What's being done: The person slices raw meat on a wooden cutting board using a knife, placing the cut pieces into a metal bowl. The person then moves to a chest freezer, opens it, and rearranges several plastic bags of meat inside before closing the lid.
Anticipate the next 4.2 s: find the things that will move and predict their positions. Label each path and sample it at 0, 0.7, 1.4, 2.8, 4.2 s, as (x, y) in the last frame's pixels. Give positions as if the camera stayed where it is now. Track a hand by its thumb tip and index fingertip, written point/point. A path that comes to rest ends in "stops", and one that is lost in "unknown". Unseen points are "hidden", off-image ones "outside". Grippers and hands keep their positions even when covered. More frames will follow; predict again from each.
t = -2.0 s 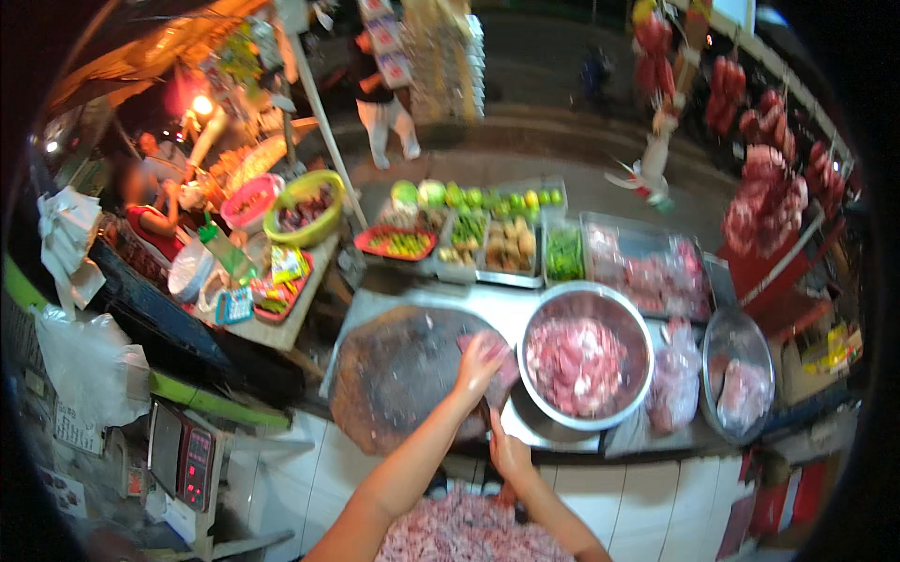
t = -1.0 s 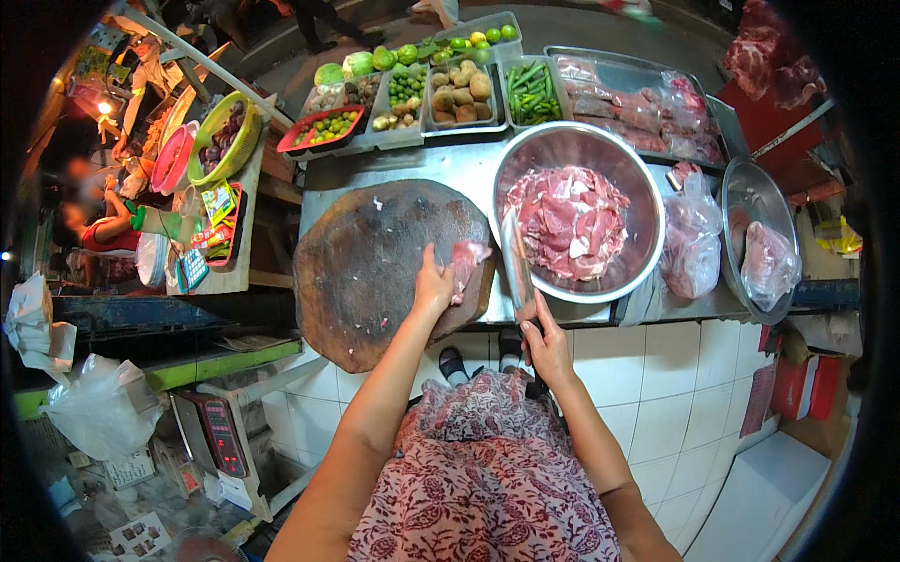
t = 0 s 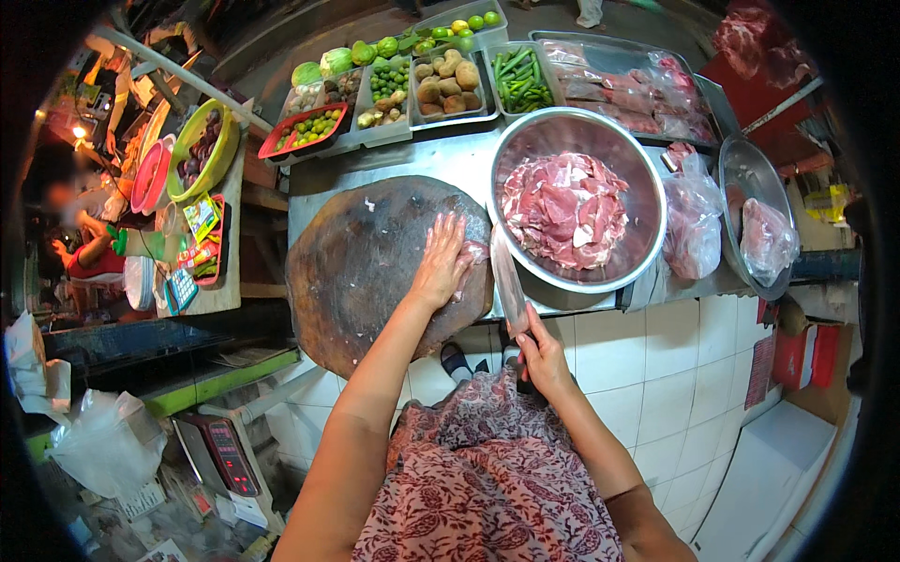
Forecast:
kitchen knife with black handle: (508, 285) (480, 274) (478, 275) (471, 308) (450, 263)
left hand: (465, 256)/(462, 218) (467, 253)/(439, 223) (465, 256)/(437, 222) (455, 246)/(422, 217) (416, 245)/(410, 238)
right hand: (520, 337)/(527, 303) (487, 325)/(496, 292) (490, 316)/(493, 284) (487, 348)/(492, 313) (463, 320)/(470, 281)

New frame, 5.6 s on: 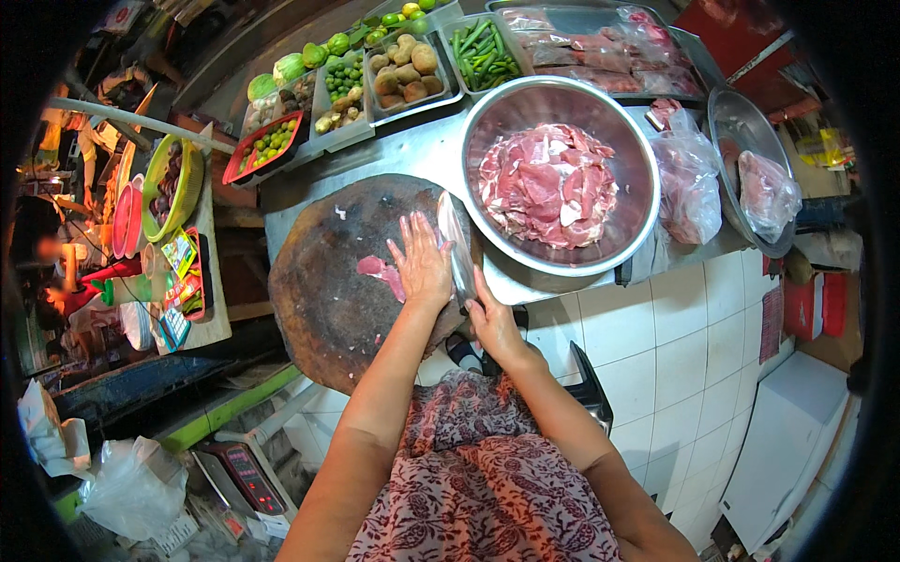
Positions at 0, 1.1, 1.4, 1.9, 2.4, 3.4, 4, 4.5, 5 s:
kitchen knife with black handle: (457, 256) (460, 282) (462, 291) (492, 352) (516, 336) (471, 271) (446, 263) (442, 276) (445, 289)
piece of raw meat: (437, 250) (437, 249) (435, 243) (436, 259) (494, 188) hidden hidden hidden hidden
small strip of raw meat: (381, 274) (381, 274) (381, 274) (381, 274) (381, 274) (420, 253) (419, 261) (419, 267) (415, 252)
left hand: (448, 245)/(419, 215) (445, 249)/(411, 220) (444, 241)/(409, 214) (407, 254)/(395, 226) (493, 189)/(484, 151) (432, 282)/(423, 264) (443, 261)/(400, 237) (437, 263)/(397, 237) (429, 257)/(394, 232)
right hand: (469, 304)/(476, 268) (471, 318)/(471, 283) (471, 322)/(471, 285) (526, 387)/(518, 352) (541, 387)/(540, 350) (500, 324)/(499, 285) (474, 306)/(470, 272) (463, 319)/(463, 284) (462, 328)/(462, 292)

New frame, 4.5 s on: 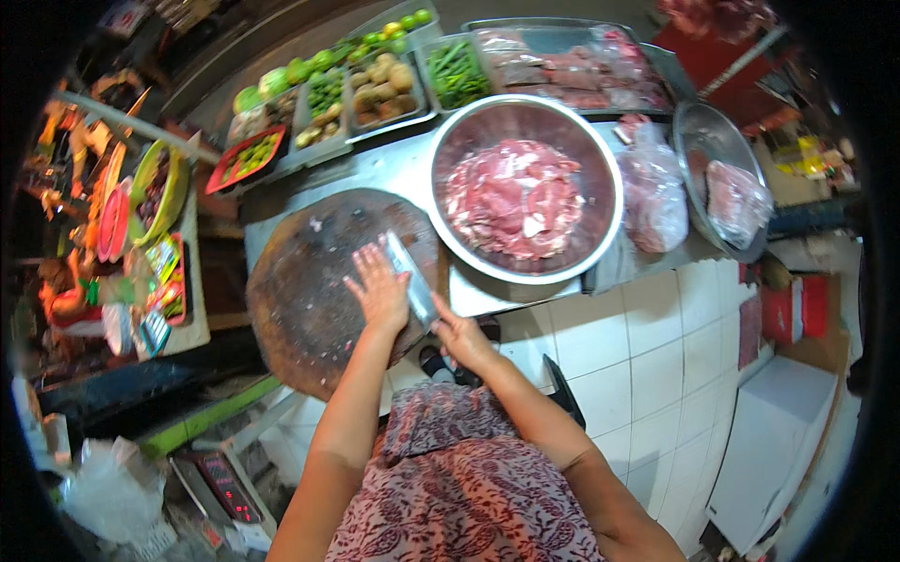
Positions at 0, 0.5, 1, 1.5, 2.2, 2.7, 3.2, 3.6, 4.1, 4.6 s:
kitchen knife with black handle: (412, 284) (415, 297) (436, 348) (586, 293) (623, 244) (576, 220) (551, 185) (565, 200) stops
small strip of raw meat: (390, 275) (386, 260) (391, 263) (391, 265) (514, 197) hidden hidden hidden hidden hidden
left hand: (408, 273)/(370, 248) (401, 267)/(368, 243) (401, 268)/(374, 241) (384, 264)/(381, 253) (544, 216)/(519, 181) (307, 232)/(309, 228) (375, 220)/(377, 206) (469, 192)/(472, 182) (726, 224)/(720, 198) (725, 225)/(723, 184)
right hand: (432, 326)/(432, 293) (431, 335)/(431, 301) (464, 389)/(459, 354) (584, 354)/(602, 317) (633, 309)/(636, 268) (600, 316)/(600, 276) (575, 240)/(567, 216) (677, 230)/(688, 207) (741, 211)/(749, 201) (702, 248)/(699, 242)

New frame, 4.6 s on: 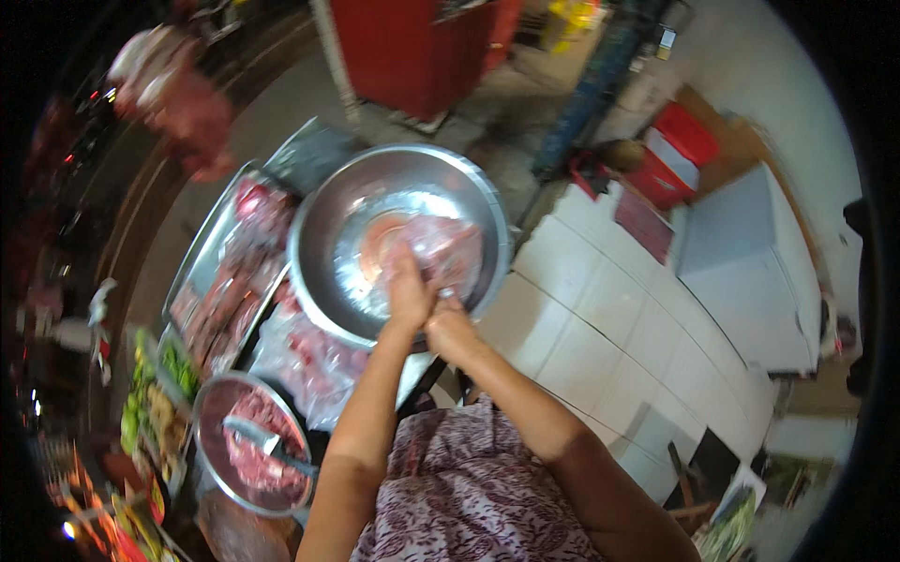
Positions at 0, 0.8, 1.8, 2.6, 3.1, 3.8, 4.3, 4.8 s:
white chest freezer lid: (780, 264) (780, 264) (780, 264) (780, 264) (780, 264) (776, 283) (789, 279) (815, 233)
left hand: (438, 279)/(401, 241) (432, 304)/(382, 256) (564, 265)/(558, 262) (705, 277)/(703, 275) (755, 333)/(754, 335) (775, 317)/(775, 317) (798, 312)/(799, 314) (818, 277)/(820, 275)
right hand: (431, 328)/(427, 321) (586, 306)/(582, 292) (595, 468)/(593, 460) (647, 426)/(643, 428) (707, 419)/(705, 422) (786, 332)/(784, 326) (804, 328)/(804, 325) (853, 279)/(853, 276)

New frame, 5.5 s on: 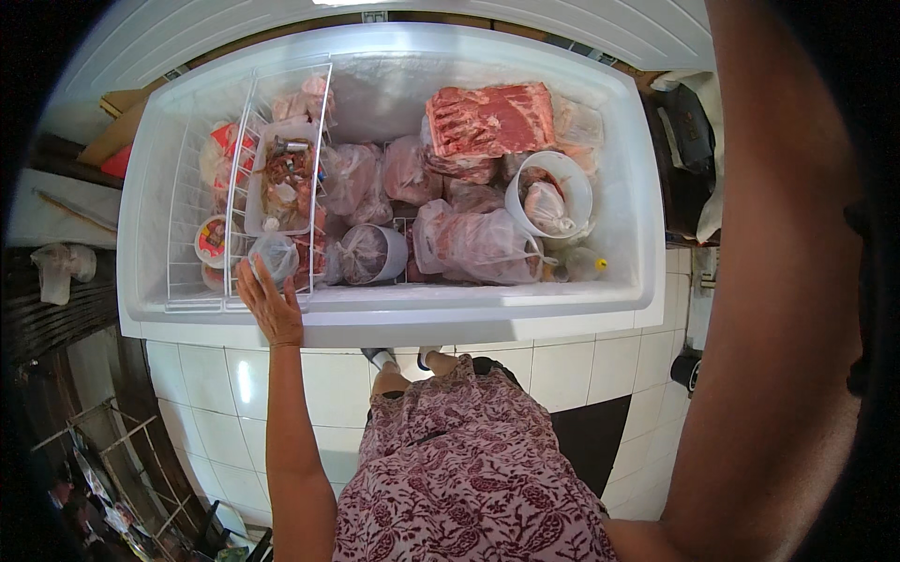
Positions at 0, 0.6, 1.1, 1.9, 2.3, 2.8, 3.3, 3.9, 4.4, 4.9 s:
white chest freezer lid: (408, 7) (391, 0) (573, 6) stops
white plastic tub holding bagged meat: (550, 197) (550, 197) (550, 197) (548, 203) (556, 208) (412, 197) (383, 141) stops
left hand: (287, 275)/(256, 254) (288, 278)/(262, 253) (290, 285)/(266, 256) (274, 299)/(256, 268) (276, 299)/(256, 270) (278, 301)/(256, 270) (273, 310)/(252, 281) (275, 302)/(256, 274) (276, 302)/(258, 272) (277, 307)/(274, 286)
right hand: outside outside (516, 254)/(508, 241) (549, 243)/(541, 246) (568, 249)/(566, 239) (441, 232)/(437, 220) (384, 168)/(386, 166) (506, 225)/(515, 209) (523, 272)/(532, 264) (530, 268)/(539, 269)

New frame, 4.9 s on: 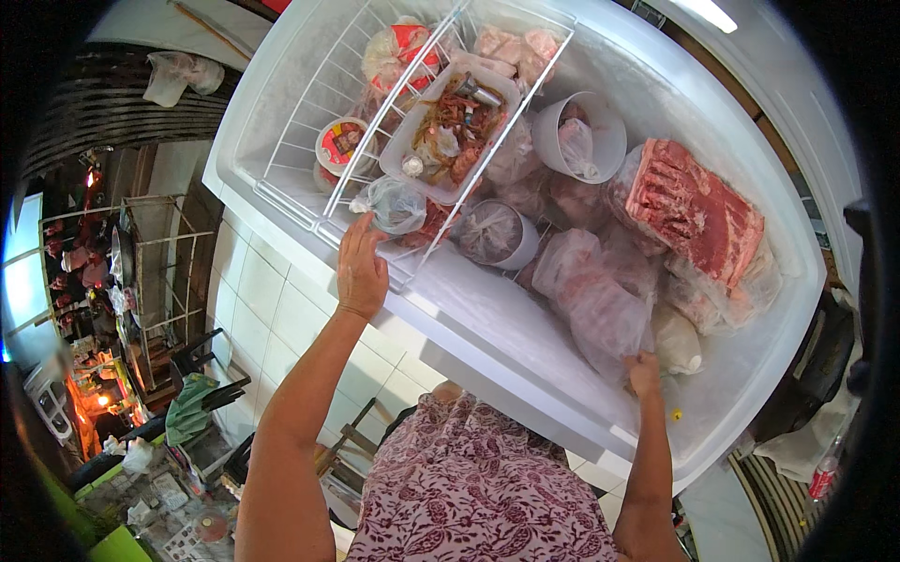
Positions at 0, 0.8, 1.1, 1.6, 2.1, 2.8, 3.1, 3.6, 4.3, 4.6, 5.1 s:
large knotted plastic bag of meat: (606, 312) (610, 316) (611, 315) (605, 310) (552, 233) (541, 203) (539, 198) (531, 201) stops
smaller plastic bag of meat: (630, 263) (630, 263) (630, 263) (630, 263) (630, 263) (630, 263) (630, 263) (630, 263) (617, 270) (619, 280) (600, 314)
right hand: (626, 358)/(632, 363) (609, 344)/(610, 353) (584, 342)/(591, 349) (605, 336)/(611, 349) (565, 258)/(569, 258) (493, 182)/(491, 185) (483, 197)/(497, 185) (627, 299)/(641, 272) (637, 279)/(636, 268) (632, 304)/(632, 297) (630, 329)/(631, 317)

